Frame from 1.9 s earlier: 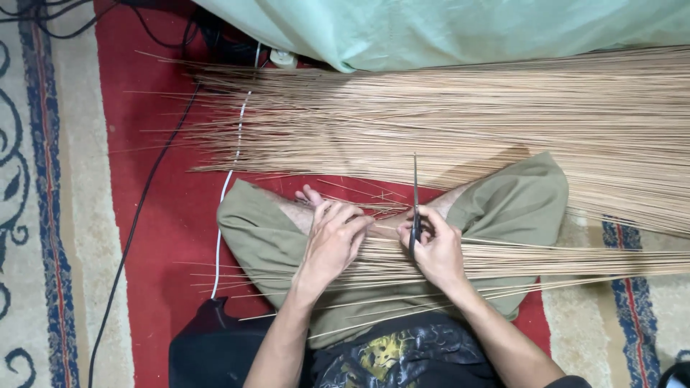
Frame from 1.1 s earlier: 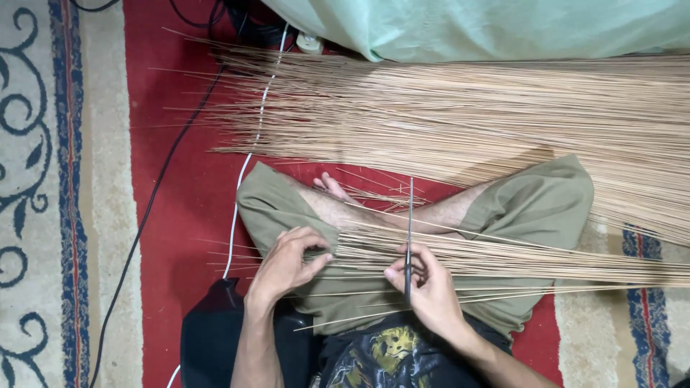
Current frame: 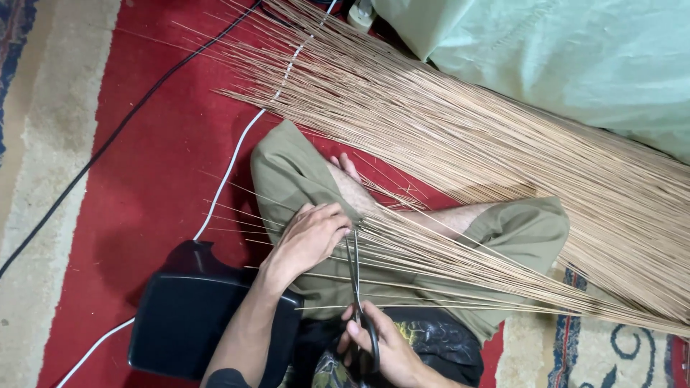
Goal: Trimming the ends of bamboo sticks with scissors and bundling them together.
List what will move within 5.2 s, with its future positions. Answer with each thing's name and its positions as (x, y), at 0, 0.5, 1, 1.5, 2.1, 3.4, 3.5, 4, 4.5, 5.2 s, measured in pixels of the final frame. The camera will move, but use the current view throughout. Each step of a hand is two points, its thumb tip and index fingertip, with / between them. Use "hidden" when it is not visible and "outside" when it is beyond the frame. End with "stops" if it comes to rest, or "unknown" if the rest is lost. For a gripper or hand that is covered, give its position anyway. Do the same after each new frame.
black-handled scissors: (358, 300) (358, 291) (356, 287) (357, 287) (352, 310) (349, 270) (349, 269) (347, 271) (349, 272) (363, 268)
right hand: (350, 324)/(344, 318) (355, 303)/(342, 305) (353, 300)/(338, 301) (353, 301)/(340, 300) (350, 329)/(340, 325) (342, 282)/(330, 281) (341, 282)/(330, 281) (339, 285)/(329, 281) (335, 285)/(329, 286) (340, 290)/(348, 270)

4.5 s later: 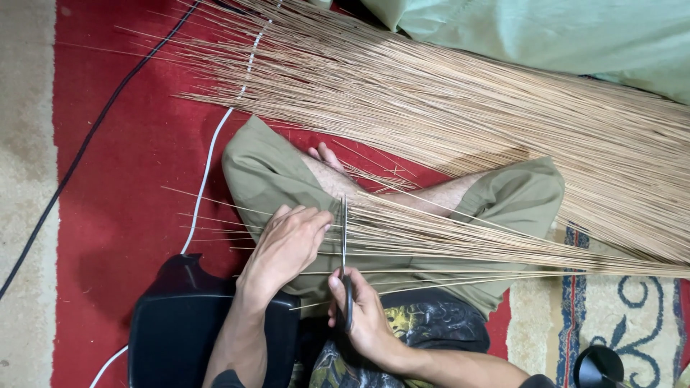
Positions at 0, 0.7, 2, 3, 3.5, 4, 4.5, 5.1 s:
black-handled scissors: (344, 265) (357, 260) (454, 219) (445, 196) (444, 201) (415, 195) (385, 247) (354, 300)
small bundle of thin bamboo sticks: (485, 242) (487, 247) (498, 272) (481, 264) (487, 267) (487, 272) (479, 261) (480, 254)
left hand: (322, 228)/(329, 223) (322, 226)/(328, 217) (360, 229)/(369, 224) (370, 194)/(371, 185) (346, 205)/(351, 196) (343, 207)/(346, 200) (328, 244)/(326, 234) (333, 235)/(331, 234)
right hand: (331, 281)/(326, 281) (335, 285)/(343, 263) (424, 245)/(437, 224) (431, 218)/(438, 196) (427, 224)/(433, 203) (401, 221)/(407, 196) (369, 277)/(370, 250) (345, 330)/(344, 324)

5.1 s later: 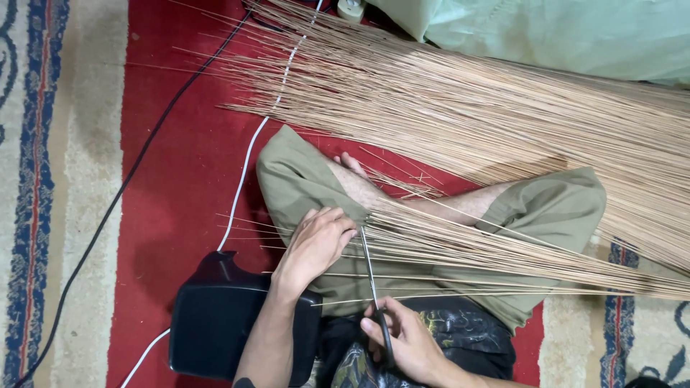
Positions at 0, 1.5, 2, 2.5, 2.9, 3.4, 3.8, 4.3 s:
black-handled scissors: (375, 296) (368, 270) (368, 271) (367, 271) (368, 272) (389, 248) (427, 221) (474, 212)
small bundle of thin bamboo sticks: (507, 253) (506, 252) (505, 252) (503, 249) (502, 249) (503, 246) (511, 257) (522, 273)
left hand: (354, 231)/(353, 231) (353, 235)/(356, 235) (355, 235)/(357, 234) (353, 234)/(355, 234) (352, 233)/(356, 230) (354, 231)/(355, 227) (388, 241)/(386, 245) (405, 217)/(403, 218)
right hand: (364, 324)/(365, 319) (360, 284)/(352, 283) (358, 286)/(352, 285) (356, 288)/(352, 287) (354, 289)/(352, 289) (361, 276)/(373, 253) (395, 243)/(412, 222) (443, 229)/(459, 213)

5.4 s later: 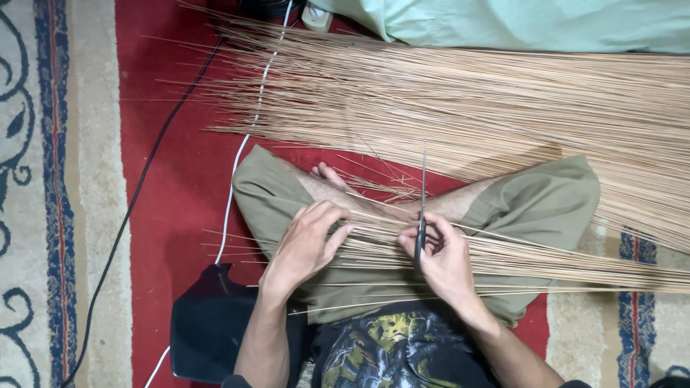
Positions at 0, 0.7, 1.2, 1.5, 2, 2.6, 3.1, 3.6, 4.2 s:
black-handled scissors: (422, 213) (366, 278) (360, 313) (357, 311) (346, 294) (345, 284) stops
small bundle of thin bamboo sticks: (501, 259) (479, 248) stops
left hand: (350, 228)/(356, 218) (326, 248)/(329, 247) stops
right hand: (401, 238)/(411, 215) (350, 316)/(357, 291) (348, 341)/(352, 332) (346, 340)/(350, 332) (332, 318)/(335, 310) (332, 303)/(334, 298) stops

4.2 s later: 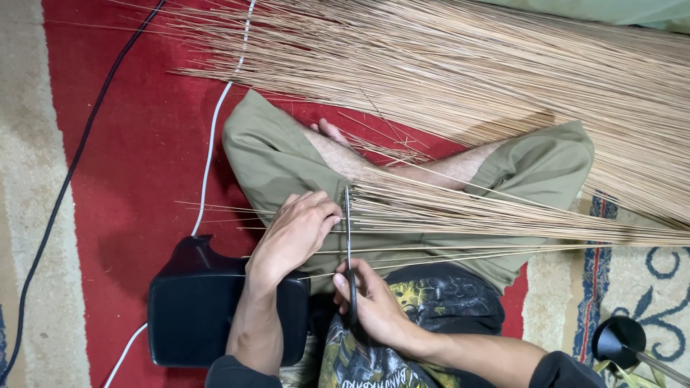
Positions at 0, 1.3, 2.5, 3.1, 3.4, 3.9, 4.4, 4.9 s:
black-handled scissors: (349, 257) (351, 259) (355, 259) (359, 252) (374, 237) (409, 209) (460, 178) (467, 172)
small bundle of thin bamboo sticks: (496, 218) (494, 218) (492, 215) (498, 215) (500, 219) (509, 219) (518, 229) (511, 234)
left hand: (335, 219)/(336, 220) (337, 213)/(341, 203) (343, 219)/(343, 213) (327, 201)/(331, 194) (333, 197)/(331, 201) (345, 187)/(354, 170) (393, 191)/(404, 144) (405, 197)/(433, 150)
right hand: (337, 279)/(335, 273) (341, 282)/(337, 274) (339, 284)/(340, 280) (346, 283)/(345, 269) (360, 268)/(357, 254) (392, 228)/(390, 218) (417, 203)/(435, 179) (426, 203)/(446, 179)

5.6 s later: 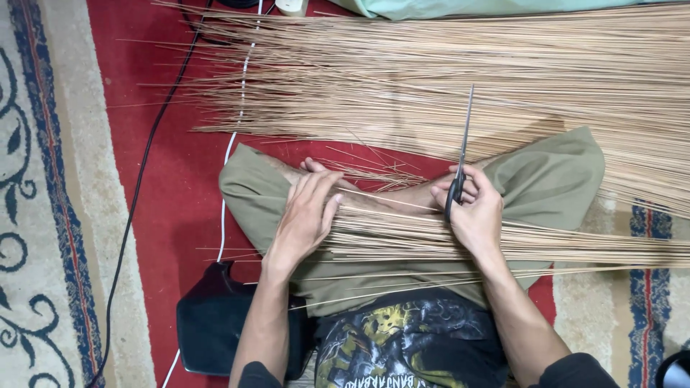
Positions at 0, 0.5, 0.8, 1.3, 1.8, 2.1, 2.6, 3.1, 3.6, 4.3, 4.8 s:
black-handled scissors: (460, 164) (404, 205) (374, 245) (344, 291) (334, 279) (330, 272) (327, 261) (328, 260) (332, 263) (373, 226) (411, 204)
small bundle of thin bamboo sticks: (507, 240) (487, 236) (477, 226) (463, 222) (460, 222) (460, 223) (460, 222) (464, 221) (464, 220) (470, 225) (490, 233)
left hand: (339, 197)/(345, 174) (315, 244)/(316, 233) (317, 241)/(318, 231) (311, 229)/(312, 228) (308, 227)/(309, 227) (308, 228)/(308, 227) (308, 231)/(308, 229) (308, 229)/(309, 226) (308, 231)/(311, 228) (312, 237)/(320, 217) (367, 232)/(378, 212)
right hand: (433, 193)/(451, 169) (383, 240)/(394, 210) (361, 274)/(361, 253) (336, 314)/(340, 318) (326, 296)/(326, 301) (322, 289)/(323, 296) (316, 276)/(317, 279) (315, 281)/(318, 282) (321, 284)/(323, 285) (346, 252)/(360, 230) (381, 234)/(397, 208)

